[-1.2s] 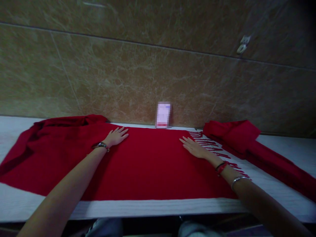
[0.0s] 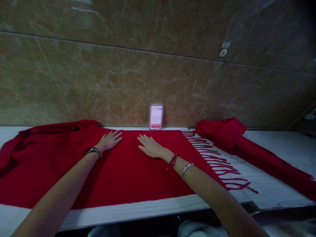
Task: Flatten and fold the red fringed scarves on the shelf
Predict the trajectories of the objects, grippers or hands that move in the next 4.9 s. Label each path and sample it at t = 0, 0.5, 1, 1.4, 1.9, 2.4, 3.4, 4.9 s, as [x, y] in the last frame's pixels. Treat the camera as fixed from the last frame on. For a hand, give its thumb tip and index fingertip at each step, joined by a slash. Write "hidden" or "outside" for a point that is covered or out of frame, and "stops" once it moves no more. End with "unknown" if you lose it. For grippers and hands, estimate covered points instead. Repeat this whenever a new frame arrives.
red fringed scarf: [122, 166] [122, 166] [122, 166] [122, 166] [122, 166] [129, 164] [123, 171] [130, 149]
left hand: [120, 138]/[122, 133] [121, 139]/[122, 133] [120, 138]/[122, 133] [120, 138]/[122, 133] [119, 137]/[120, 132] [117, 132]/[120, 130] unknown
right hand: [140, 147]/[139, 138] [176, 137]/[178, 133] [148, 140]/[147, 134] [179, 135]/[180, 130] [174, 136]/[173, 132] [172, 130]/[169, 129] [209, 164]/[204, 166] [195, 145]/[190, 144]

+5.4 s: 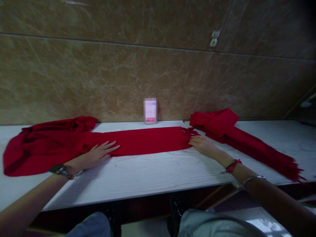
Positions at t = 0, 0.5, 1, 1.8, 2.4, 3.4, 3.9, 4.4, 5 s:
left hand: [110, 155]/[119, 148] [112, 153]/[121, 147] [112, 158]/[121, 153] [112, 163]/[122, 156] [114, 161]/[123, 154] [120, 155]/[127, 152] [113, 148]/[124, 147] [104, 158]/[117, 157] [103, 162]/[115, 160]

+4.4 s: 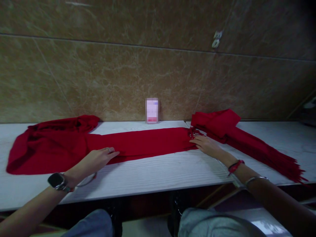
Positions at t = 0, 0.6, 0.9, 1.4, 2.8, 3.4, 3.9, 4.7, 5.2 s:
red fringed scarf: [126, 145] [127, 146] [126, 147] [126, 147] [130, 150] [130, 150] [132, 149] [136, 147] [138, 146]
left hand: [107, 156]/[120, 155] [106, 160]/[118, 158] [107, 160]/[117, 158] [108, 159]/[117, 159] [140, 142]/[143, 135] [135, 142]/[138, 136] stops
right hand: [196, 144]/[190, 144] [198, 145]/[191, 143] [199, 145]/[191, 143] [200, 147]/[192, 144] [163, 139]/[161, 133] [176, 135]/[173, 137] unknown

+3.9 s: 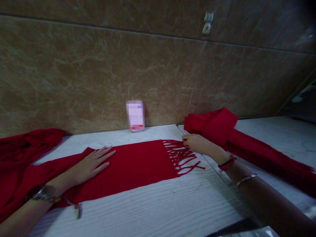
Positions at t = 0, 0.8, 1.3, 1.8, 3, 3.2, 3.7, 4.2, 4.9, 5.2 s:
red fringed scarf: [104, 178] [109, 174] [111, 174] hidden [110, 167] [111, 167] [112, 165] [115, 164] [113, 166] [113, 166]

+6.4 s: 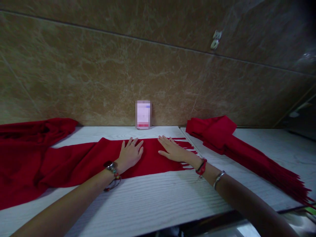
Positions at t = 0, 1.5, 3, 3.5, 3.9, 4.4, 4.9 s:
left hand: [142, 148]/[143, 141] [143, 149]/[143, 142] [71, 147]/[75, 139] [73, 154]/[78, 145] [98, 164]/[103, 152] [92, 160]/[92, 148] [92, 160]/[92, 148]
right hand: [157, 152]/[156, 140] [153, 157]/[153, 145] [134, 155]/[135, 141] [119, 165]/[118, 153] [118, 167]/[119, 153] [92, 159]/[97, 146] [156, 149]/[156, 141]

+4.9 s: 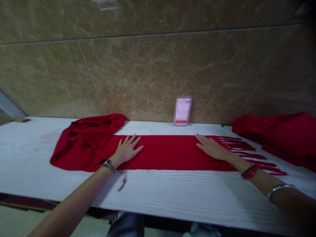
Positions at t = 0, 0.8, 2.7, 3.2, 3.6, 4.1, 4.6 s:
left hand: [143, 147]/[140, 137] [141, 146]/[140, 137] [151, 143]/[150, 135] [186, 155]/[186, 144] [183, 155]/[184, 144] [185, 156]/[185, 145] [179, 150]/[176, 141]
right hand: [197, 145]/[195, 137] [175, 144]/[174, 135] [213, 146]/[210, 136] [242, 159]/[233, 147] [240, 159]/[229, 146] [244, 157]/[237, 144] [204, 150]/[200, 141]

